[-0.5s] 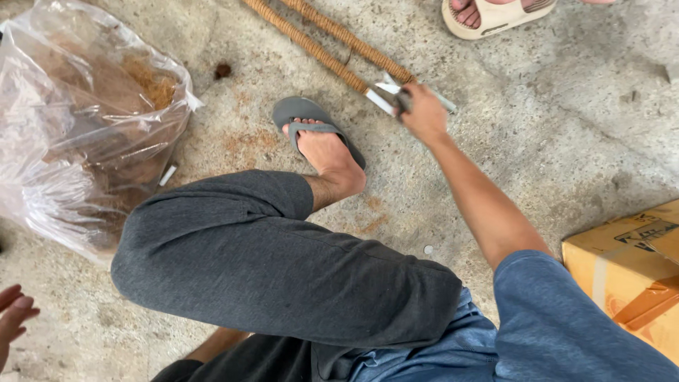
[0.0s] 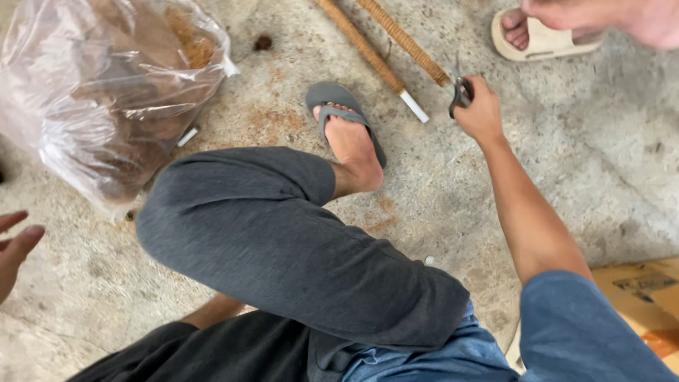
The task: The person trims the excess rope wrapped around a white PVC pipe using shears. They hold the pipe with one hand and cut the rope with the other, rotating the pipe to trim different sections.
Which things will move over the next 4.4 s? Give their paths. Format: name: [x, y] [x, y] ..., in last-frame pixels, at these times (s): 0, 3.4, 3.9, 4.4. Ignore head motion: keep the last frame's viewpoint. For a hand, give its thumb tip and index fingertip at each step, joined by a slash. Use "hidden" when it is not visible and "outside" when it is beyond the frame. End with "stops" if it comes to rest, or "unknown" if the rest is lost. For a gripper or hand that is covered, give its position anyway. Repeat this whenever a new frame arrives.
black-handled scissors: [459, 89] [473, 145] [486, 131] [468, 100]
rope-wrapped white PVC pipe: [403, 39] [376, 51] [407, 40] [402, 26]
left hand: [46, 219]/[24, 212] [91, 91]/[92, 105] unknown
right hand: [453, 97]/[462, 78] [455, 141]/[471, 133] [469, 129]/[486, 123] [462, 108]/[474, 93]

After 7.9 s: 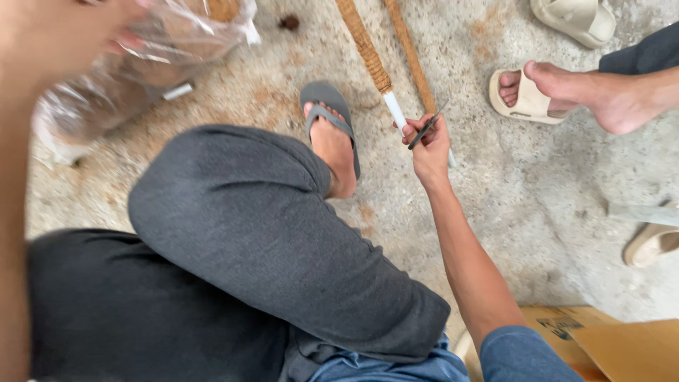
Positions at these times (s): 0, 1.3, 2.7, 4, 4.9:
black-handled scissors: [424, 131] [229, 145] [185, 89] [193, 88] [199, 99]
rope-wrapped white PVC pipe: [366, 48] outside [123, 53] [139, 56] [140, 55]
right hand: [406, 124]/[419, 122] [268, 111]/[141, 99] [226, 80]/[147, 44] [214, 48]/[154, 37] [226, 74]/[180, 49]

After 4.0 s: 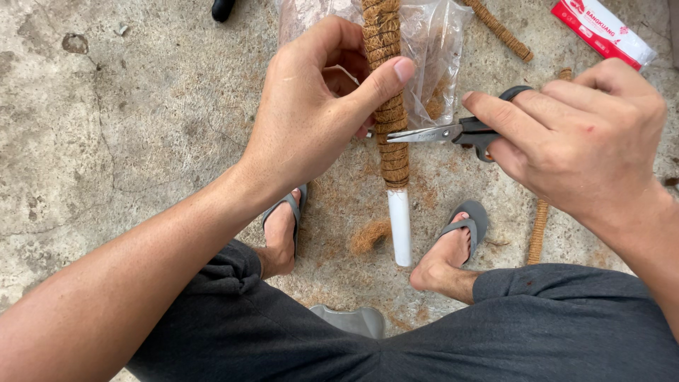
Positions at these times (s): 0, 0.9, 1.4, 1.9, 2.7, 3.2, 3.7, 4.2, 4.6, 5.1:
black-handled scissors: [462, 132] [454, 138] [468, 164] [460, 154] [458, 154] [453, 152] [456, 150] [465, 154] [449, 151] [469, 146]
rope-wrapped white PVC pipe: [387, 95] [386, 96] [380, 96] [376, 89] [379, 85] [378, 84] [376, 84] [373, 82] stops
left hand: [402, 71]/[379, 59] [408, 71]/[377, 58] [392, 54]/[373, 50] [378, 41]/[368, 41] [381, 40]/[368, 42] [380, 34]/[366, 35] [381, 42]/[364, 42] [370, 29]/[360, 38] [368, 28]/[357, 37] [376, 26]/[359, 32]
right hand: [489, 122]/[478, 101] [478, 136]/[480, 113] [490, 144]/[479, 123] [465, 145]/[478, 131] [476, 139]/[478, 121] [474, 138]/[476, 120] [479, 139]/[477, 114] [495, 144]/[476, 120] [457, 141]/[466, 131] [494, 123]/[491, 104]

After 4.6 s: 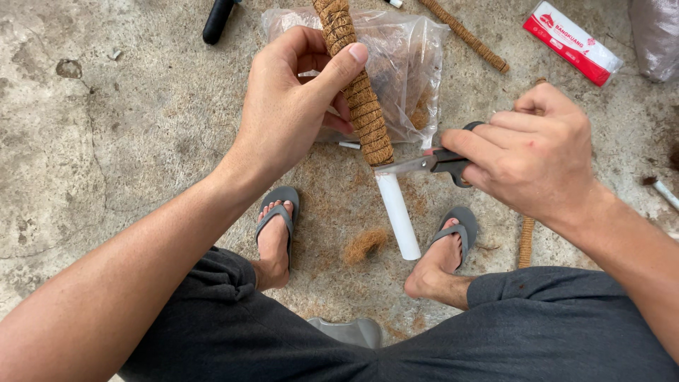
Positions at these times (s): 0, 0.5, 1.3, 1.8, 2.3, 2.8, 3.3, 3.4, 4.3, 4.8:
black-handled scissors: [437, 161] [455, 156] [446, 151] [460, 146] [445, 162] [455, 142] [471, 124] [461, 137] [445, 142] [431, 152]
left hand: [358, 50]/[349, 58] [364, 49]/[350, 54] [371, 57]/[352, 55] [348, 43]/[352, 57] [344, 43]/[354, 57] [344, 43]/[355, 48] [349, 52]/[362, 51] [348, 53]/[365, 50] [355, 63]/[376, 54] [358, 65]/[373, 51]
right hand: [444, 153]/[452, 142] [477, 135]/[473, 118] [460, 132]/[471, 132] [484, 140]/[470, 122] [471, 153]/[453, 131] [461, 135]/[465, 121] [449, 146]/[470, 121] [442, 156]/[464, 125] [448, 138]/[457, 130] [449, 142]/[456, 130]

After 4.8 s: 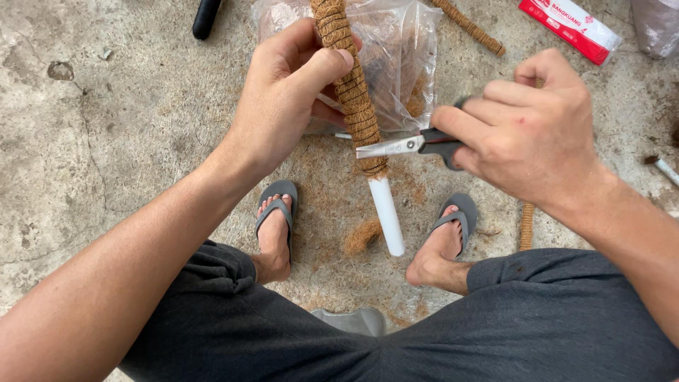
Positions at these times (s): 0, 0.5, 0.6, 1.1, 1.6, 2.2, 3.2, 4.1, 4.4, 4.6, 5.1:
black-handled scissors: [422, 142] [456, 130] [463, 128] [440, 142] [443, 136] [444, 142] [451, 136] [467, 122] [445, 135] [439, 141] [433, 138]
rope-wrapped white PVC pipe: [354, 95] [354, 83] [350, 83] [350, 84] [350, 83] [348, 83] [351, 86] [347, 86] stops
left hand: [341, 57]/[357, 42] [315, 43]/[336, 41] [315, 44]/[331, 44] [320, 48]/[336, 48] [318, 42]/[342, 48] [320, 41]/[332, 33] [316, 44]/[333, 32] [312, 47]/[331, 34] [314, 52]/[335, 37] [313, 54]/[335, 39] [321, 58]/[337, 44]
right hand: [441, 131]/[446, 119] [453, 141]/[464, 115] [448, 149]/[463, 113] [462, 132]/[459, 116] [462, 120]/[463, 118] [448, 134]/[453, 121] [476, 124]/[468, 107] [450, 131]/[473, 105] [440, 144]/[453, 121] [452, 131]/[452, 125] [435, 146]/[449, 130]

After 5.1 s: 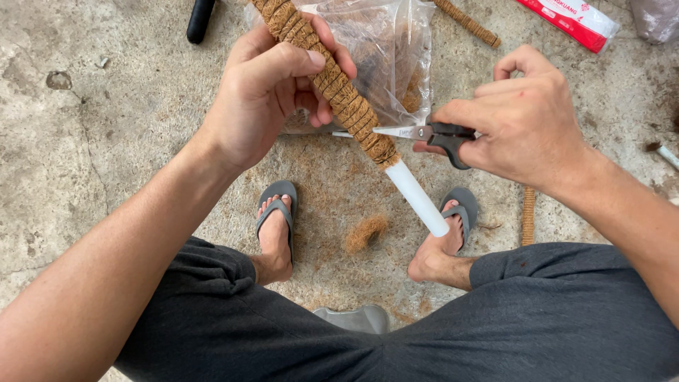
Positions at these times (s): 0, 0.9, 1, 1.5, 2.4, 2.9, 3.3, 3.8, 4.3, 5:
black-handled scissors: [429, 134] [437, 116] [436, 114] [431, 113] [431, 108] [439, 104] [423, 89] [423, 90] [427, 89] [435, 94]
rope-wrapped white PVC pipe: [337, 89] [354, 88] [362, 92] [381, 111] [386, 112] [391, 122] [391, 128] [387, 133] [373, 152] [367, 161]
left hand: [310, 57]/[326, 43] [331, 53]/[362, 45] [338, 61]/[372, 41] [365, 94]/[398, 50] [366, 88]/[391, 48] [372, 104]/[398, 54] [379, 117]/[402, 70] [384, 119]/[404, 91] [376, 132]/[399, 83] [372, 143]/[416, 105]
right hand: [430, 142]/[444, 124] [423, 145]/[440, 111] [422, 143]/[438, 110] [416, 131]/[437, 105] [424, 132]/[442, 109] [421, 132]/[446, 110] [409, 118]/[435, 92] [405, 116]/[435, 98] [412, 104]/[440, 81] [455, 90]/[455, 85]

